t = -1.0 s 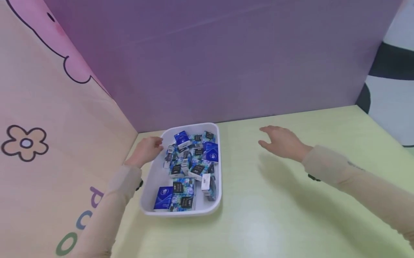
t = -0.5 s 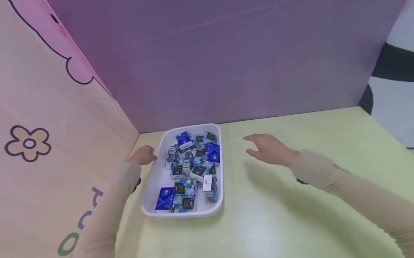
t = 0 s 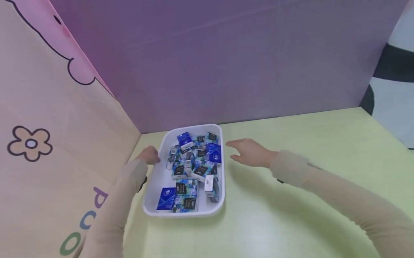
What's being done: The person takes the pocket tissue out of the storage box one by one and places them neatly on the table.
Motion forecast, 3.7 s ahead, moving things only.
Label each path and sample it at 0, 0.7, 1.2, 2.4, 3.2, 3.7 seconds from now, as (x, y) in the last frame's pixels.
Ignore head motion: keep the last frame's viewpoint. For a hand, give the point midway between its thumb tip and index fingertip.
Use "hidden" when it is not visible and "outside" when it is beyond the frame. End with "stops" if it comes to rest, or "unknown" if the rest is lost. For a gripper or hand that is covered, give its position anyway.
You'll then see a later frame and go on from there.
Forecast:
dark blue pocket tissue pack: (214, 153) (214, 153) (212, 155) (210, 153) (210, 146) (226, 133)
right hand: (229, 150) (216, 154) (215, 153) (211, 151) (210, 145) (225, 133)

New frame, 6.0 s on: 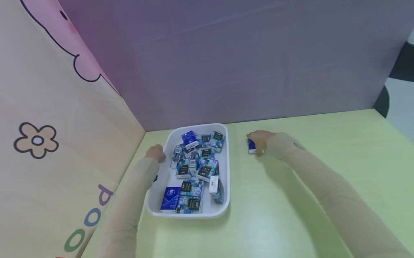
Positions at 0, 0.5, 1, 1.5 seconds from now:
right hand: (253, 145) (252, 145) (249, 142) (240, 140)

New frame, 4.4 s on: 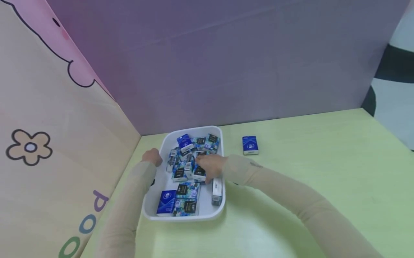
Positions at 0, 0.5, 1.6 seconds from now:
floral pocket tissue pack: (201, 171) (201, 168) (218, 145)
right hand: (201, 170) (201, 168) (218, 146)

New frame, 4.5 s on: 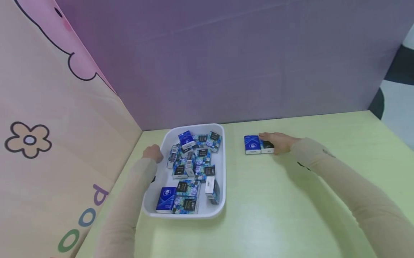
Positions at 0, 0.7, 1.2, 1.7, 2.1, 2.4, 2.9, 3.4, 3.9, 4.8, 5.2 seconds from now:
right hand: (266, 144) (266, 144) (256, 140) (223, 151) (211, 168) (209, 173) (207, 176) (204, 177) (203, 176) (204, 176) (205, 173)

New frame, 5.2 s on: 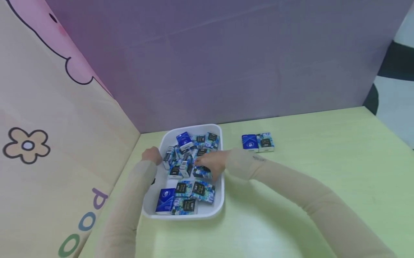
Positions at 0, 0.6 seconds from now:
floral pocket tissue pack: (202, 171) (206, 157)
right hand: (204, 173) (207, 158)

